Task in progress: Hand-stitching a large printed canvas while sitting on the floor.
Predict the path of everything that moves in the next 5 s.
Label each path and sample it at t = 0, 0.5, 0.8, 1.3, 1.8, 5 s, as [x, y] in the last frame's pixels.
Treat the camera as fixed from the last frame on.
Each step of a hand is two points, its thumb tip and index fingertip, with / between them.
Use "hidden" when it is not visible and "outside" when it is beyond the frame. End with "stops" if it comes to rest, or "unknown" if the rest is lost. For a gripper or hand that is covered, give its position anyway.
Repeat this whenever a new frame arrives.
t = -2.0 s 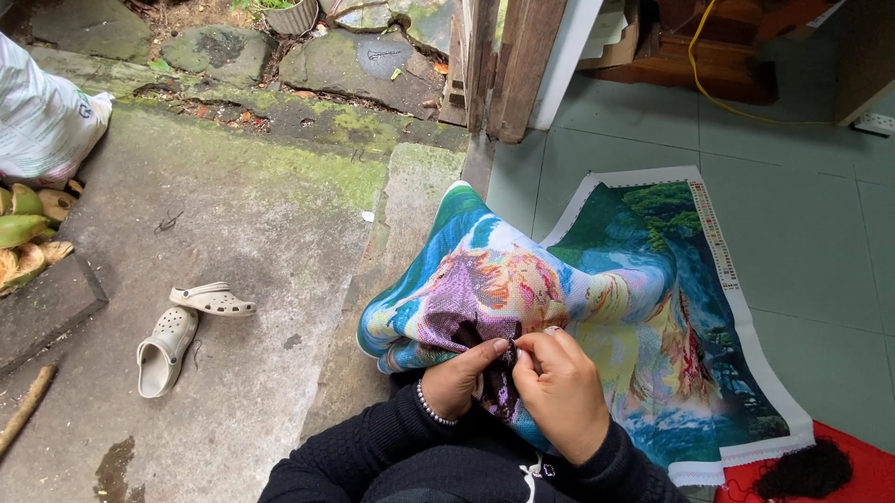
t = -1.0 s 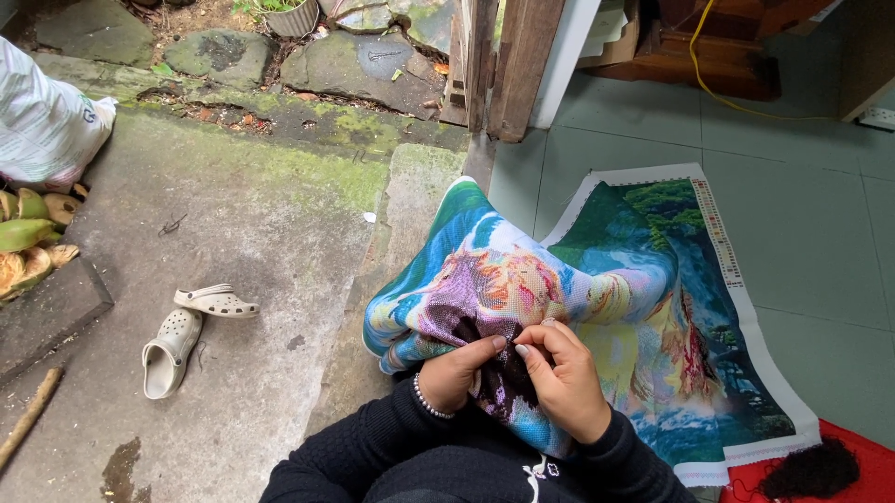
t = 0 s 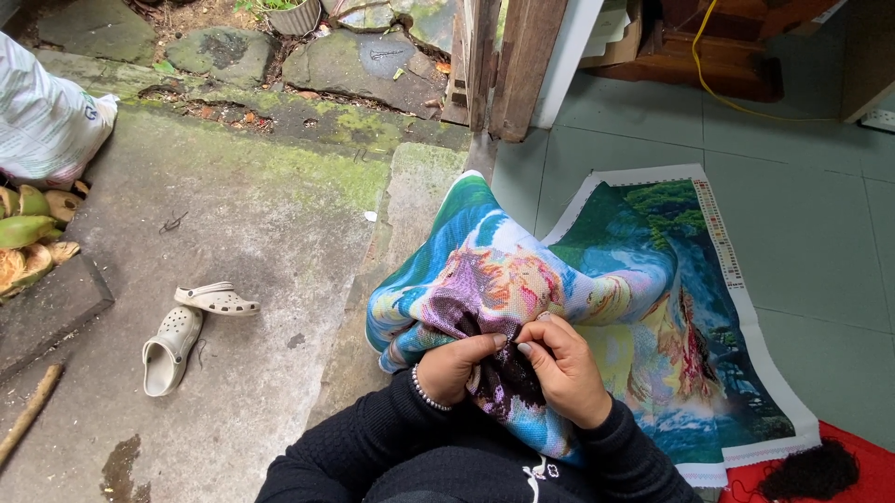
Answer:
needle with dark thread: [513, 342] [512, 342] [513, 342] [510, 340] [496, 328] hidden
left hand: [498, 341]/[516, 326] [499, 342]/[516, 324] [498, 341]/[516, 322] [500, 340]/[518, 324] [504, 350]/[521, 334] [539, 399]/[530, 326]
right hand: [523, 347]/[518, 346] [523, 348]/[516, 345] [522, 348]/[517, 346] [520, 346]/[517, 342] [512, 347]/[500, 323] unknown

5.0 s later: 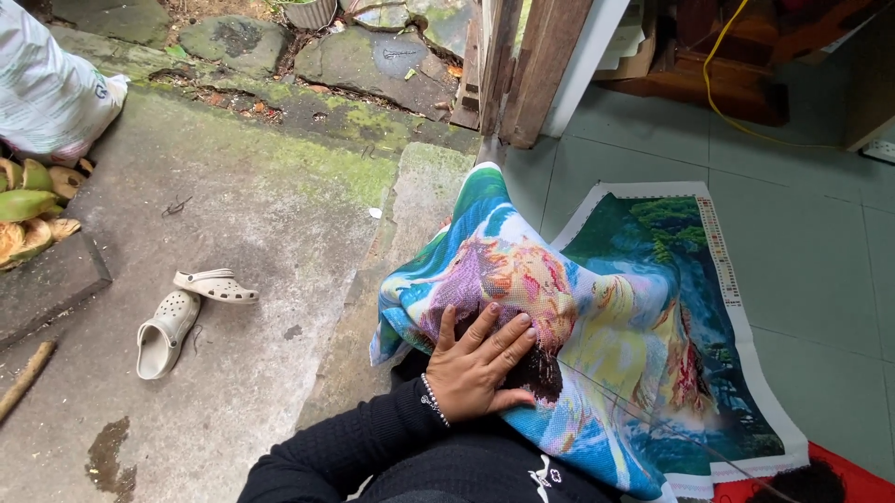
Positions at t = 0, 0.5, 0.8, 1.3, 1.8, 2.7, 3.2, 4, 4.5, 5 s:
needle with dark thread: hidden hidden hidden [723, 421] [534, 350] [534, 349] [531, 350] [526, 349] stops
left hand: [537, 401]/[533, 328] [534, 398]/[528, 328] [533, 398]/[528, 327] [435, 390]/[430, 398] [499, 336]/[514, 323] [513, 347]/[534, 335] [512, 350]/[534, 343] [510, 351]/[528, 338] stops

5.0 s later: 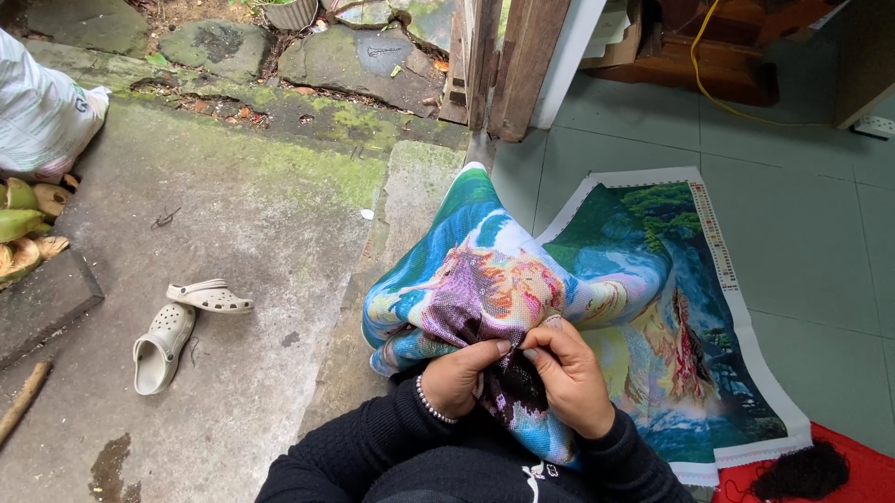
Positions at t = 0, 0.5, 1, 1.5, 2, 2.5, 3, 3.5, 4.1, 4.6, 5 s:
needle with dark thread: [517, 348] [516, 345] [515, 327] [503, 338] [708, 371] [718, 392] [731, 419] [745, 447] [519, 347] stops
right hand: [528, 353]/[521, 350] [525, 351]/[518, 346] [529, 352]/[517, 322] [513, 360]/[504, 336] [814, 435]/[827, 408] unknown

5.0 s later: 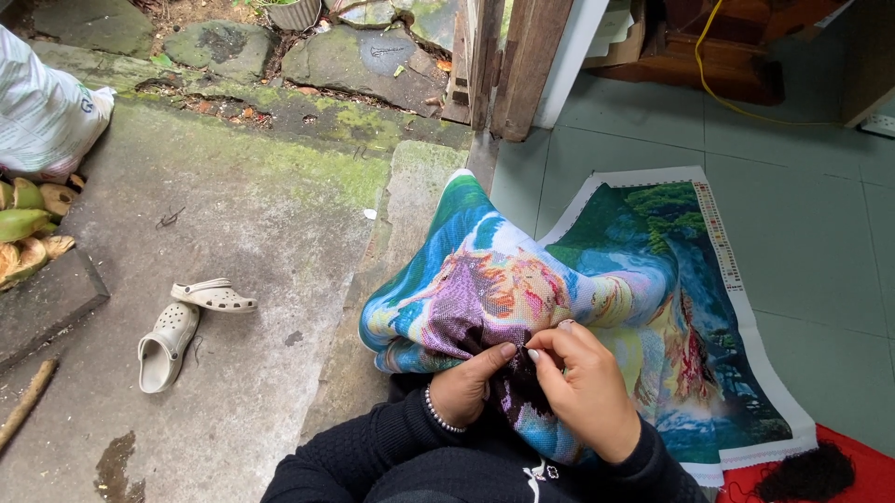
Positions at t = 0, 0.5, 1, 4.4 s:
needle with dark thread: [524, 348] [524, 345] [522, 344] [679, 410]
left hand: [511, 349]/[523, 323] [508, 347]/[522, 327] [505, 345]/[523, 328] [543, 369]/[489, 297]
right hand: [537, 356]/[531, 349] [535, 351]/[526, 347] [533, 350]/[525, 345] [676, 392]/[699, 387]

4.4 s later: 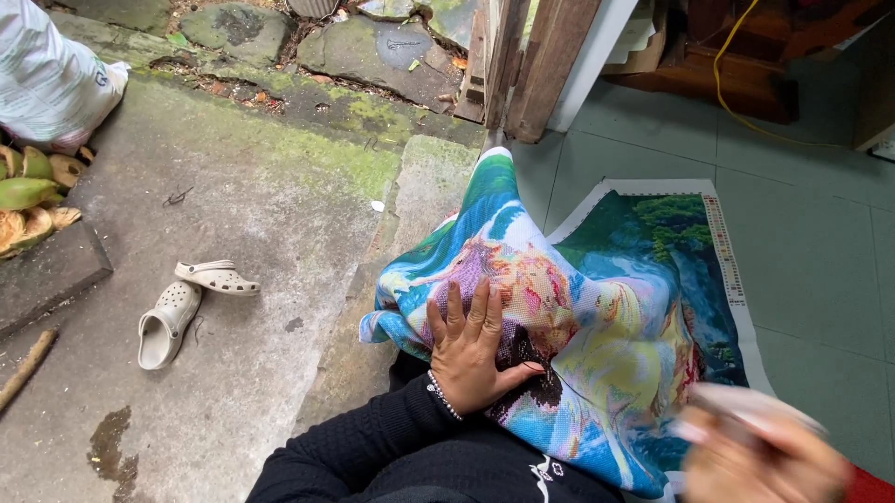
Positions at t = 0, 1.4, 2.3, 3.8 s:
needle with dark thread: [681, 414] [518, 340] [519, 340] [606, 339]
left hand: [545, 367]/[496, 291] [528, 354]/[503, 303] [503, 396]/[499, 381] [521, 311]/[528, 276]
right hand: [678, 396]/[703, 392] [528, 354]/[521, 341] [526, 352]/[521, 340] [617, 345]/[615, 333]

